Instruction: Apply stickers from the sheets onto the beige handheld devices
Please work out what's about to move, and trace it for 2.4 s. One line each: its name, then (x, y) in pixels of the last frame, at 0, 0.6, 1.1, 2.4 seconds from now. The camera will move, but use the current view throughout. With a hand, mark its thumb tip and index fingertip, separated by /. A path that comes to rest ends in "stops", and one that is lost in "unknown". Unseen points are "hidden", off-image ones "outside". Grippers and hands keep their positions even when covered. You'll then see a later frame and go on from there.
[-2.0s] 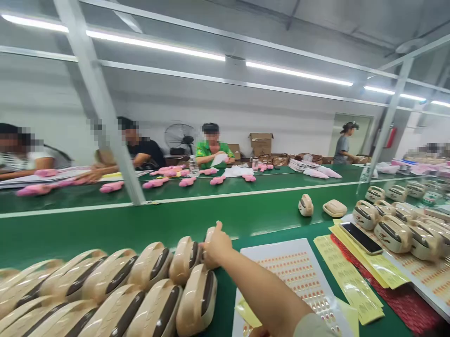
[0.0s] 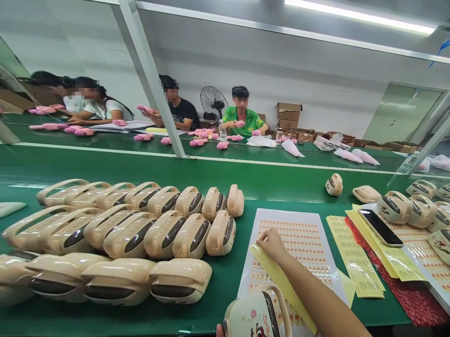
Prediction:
right hand: (259, 243)/(259, 245) (255, 235)/(257, 241) (258, 271)/(262, 272) unknown

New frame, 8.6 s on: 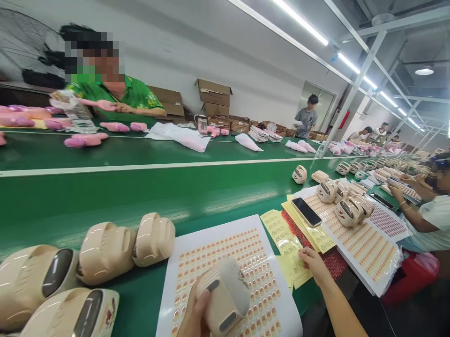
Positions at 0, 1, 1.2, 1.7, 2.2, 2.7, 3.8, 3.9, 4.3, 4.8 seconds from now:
beige handheld device: hidden (225, 284) (219, 288) (200, 319) outside outside outside outside outside outside
right hand: (296, 253)/(301, 258) (237, 281)/(237, 287) (260, 263)/(259, 269) (303, 252)/(302, 257) (276, 296)/(264, 286) outside/(267, 320) outside outside outside (260, 290)/(261, 280)

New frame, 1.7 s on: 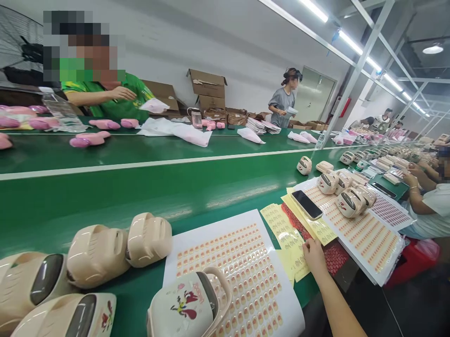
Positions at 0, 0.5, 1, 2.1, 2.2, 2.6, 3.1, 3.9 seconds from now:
beige handheld device: (203, 312) outside outside outside outside outside outside outside
right hand: (305, 244)/(304, 248) (278, 288)/(265, 278) (285, 328)/(269, 311) outside outside (226, 334)/outside (260, 286)/(261, 275) outside

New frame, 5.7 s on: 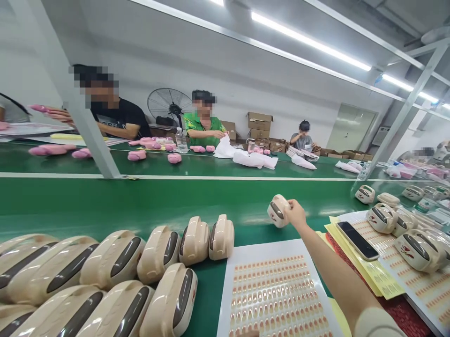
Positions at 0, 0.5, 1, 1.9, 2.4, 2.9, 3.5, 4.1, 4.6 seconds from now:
beige handheld device: (221, 238) (221, 238) (249, 254) outside outside outside outside outside outside
beige handheld device: (279, 211) (311, 204) stops
right hand: (285, 209)/(283, 206) (237, 217)/(245, 202) (262, 241)/(256, 248) outside outside outside outside (292, 324)/(301, 330) outside

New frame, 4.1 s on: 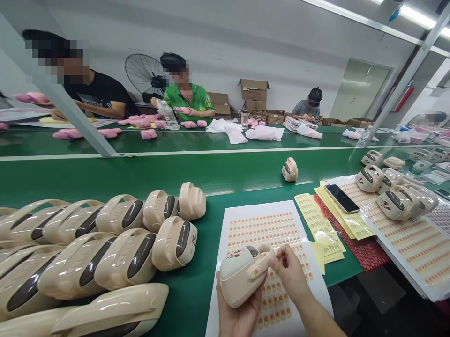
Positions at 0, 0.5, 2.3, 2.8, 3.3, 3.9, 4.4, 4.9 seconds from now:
beige handheld device: (192, 201) (192, 201) (192, 201) (192, 201) (211, 201) (240, 262) (233, 262) (234, 268)
beige handheld device: (244, 274) (261, 296) (265, 181) (278, 168) stops
left hand: (221, 271)/(237, 262) (268, 331)/(253, 264) unknown
right hand: (270, 255)/(279, 260) (261, 277)/(269, 262) (266, 179)/(268, 181) (236, 167)/(244, 161) (218, 187)/(220, 189) (280, 275)/(274, 264) (288, 309)/(278, 305) (264, 270)/(269, 279)

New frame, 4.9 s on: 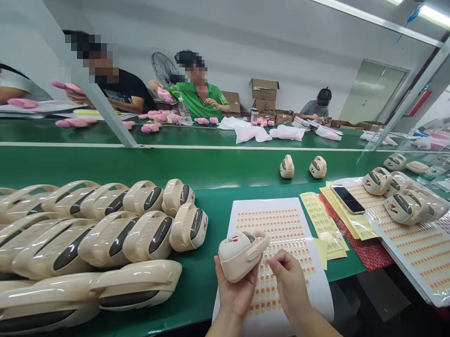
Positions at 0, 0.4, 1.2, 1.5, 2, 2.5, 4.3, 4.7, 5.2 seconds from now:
beige handheld device: (241, 256) (242, 256) (242, 258) (241, 259) (249, 278) (248, 277) (280, 167) stops
beige handheld device: (188, 227) (188, 227) (188, 227) (188, 227) (188, 227) (188, 227) (190, 230) (240, 229) (242, 256)
left hand: (221, 255)/(238, 240) (222, 259)/(235, 245) (222, 258)/(235, 242) (219, 267)/(231, 242) (249, 304)/(246, 253) (252, 303)/(247, 252) (254, 253)/(253, 248) (251, 262)/(250, 242) (225, 270)/(242, 243)
right hand: (270, 258)/(273, 267) (257, 251)/(258, 262) (257, 248)/(270, 235) (281, 225)/(283, 222) (257, 262)/(254, 247) (262, 264)/(250, 254) (197, 217)/(186, 224) (247, 205)/(244, 210) (270, 258)/(265, 248)

